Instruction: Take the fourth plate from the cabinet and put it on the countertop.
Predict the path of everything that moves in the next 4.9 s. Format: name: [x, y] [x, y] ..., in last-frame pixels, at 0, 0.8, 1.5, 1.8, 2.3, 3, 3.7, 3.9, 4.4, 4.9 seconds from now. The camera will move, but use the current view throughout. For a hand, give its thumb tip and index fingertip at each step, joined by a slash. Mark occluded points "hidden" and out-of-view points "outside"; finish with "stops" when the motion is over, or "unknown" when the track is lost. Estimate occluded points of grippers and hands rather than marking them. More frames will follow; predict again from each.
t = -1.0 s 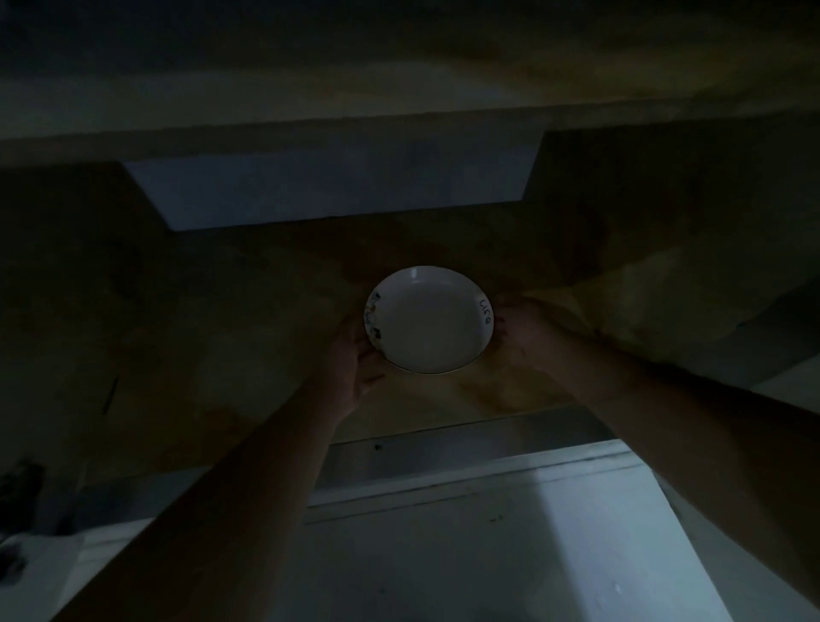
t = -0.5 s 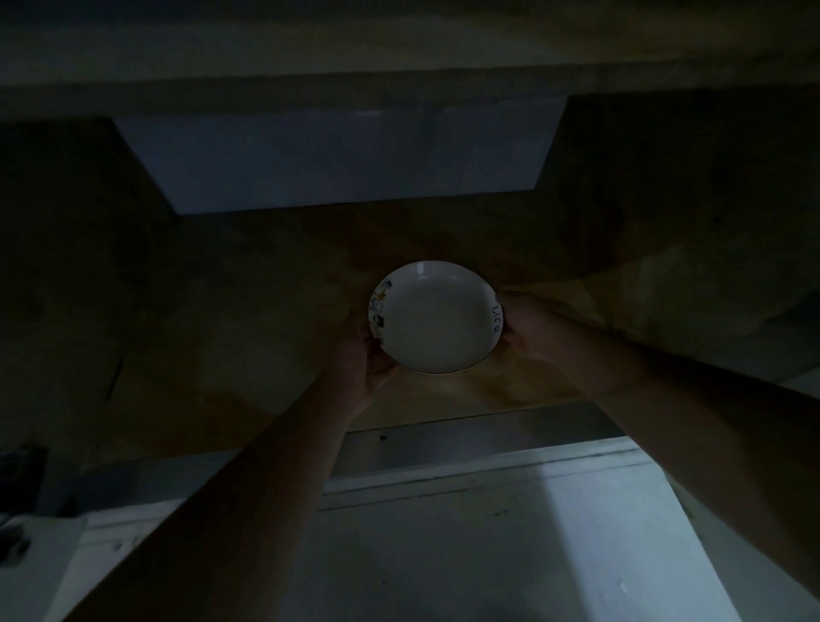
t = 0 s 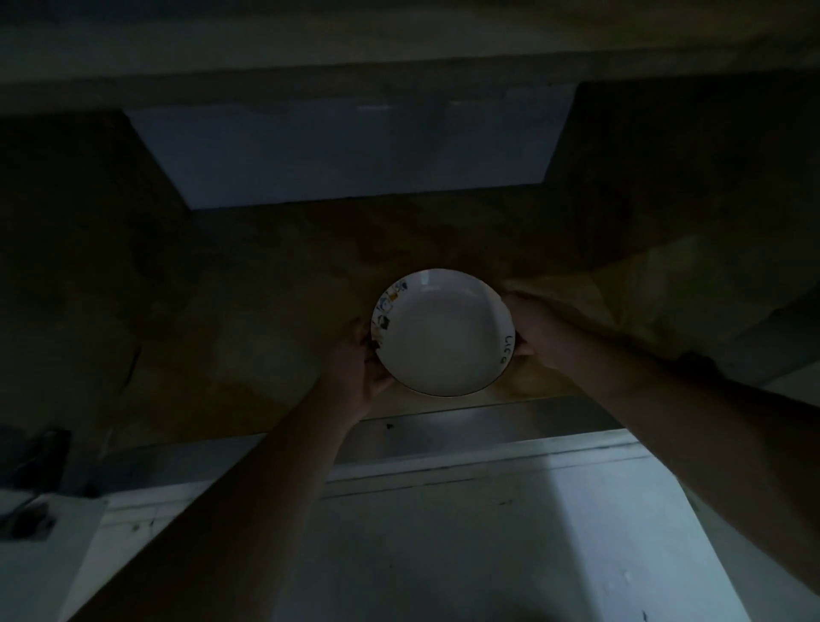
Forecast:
white plate with cartoon print and dark rim: [443, 331] [429, 430] hidden hidden hidden hidden hidden hidden hidden hidden
left hand: [367, 321]/[393, 322] [296, 471]/[312, 440] unknown
right hand: [496, 290]/[490, 299] [532, 354]/[506, 345] unknown

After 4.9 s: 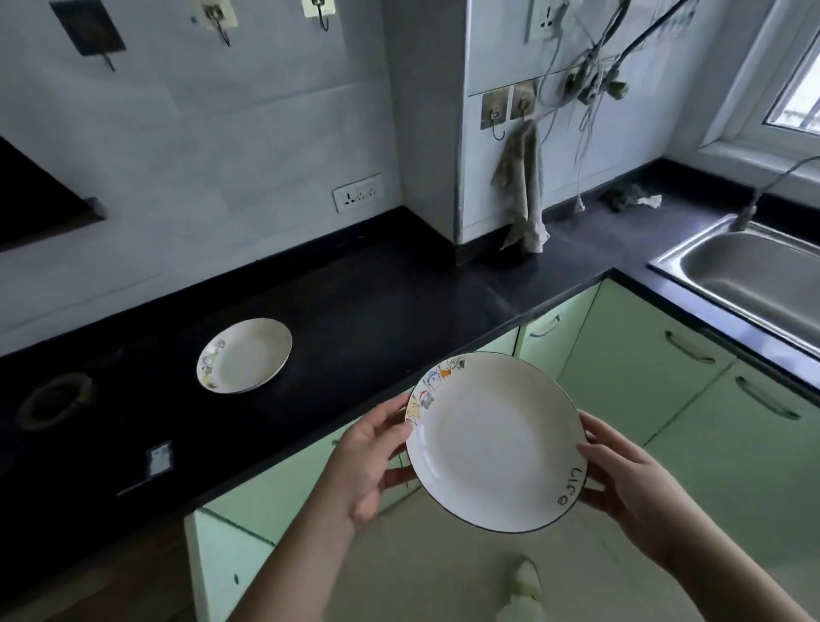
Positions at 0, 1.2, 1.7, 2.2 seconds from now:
white plate with cartoon print and dark rim: [496, 441] [374, 310] [384, 294] [387, 293]
left hand: [412, 425]/[418, 396] [333, 330]/[327, 319] [347, 311]/[341, 301] [351, 308]/[346, 298]
right hand: [577, 448]/[559, 413] [411, 296]/[397, 279] [416, 281]/[406, 270] [419, 283]/[409, 269]

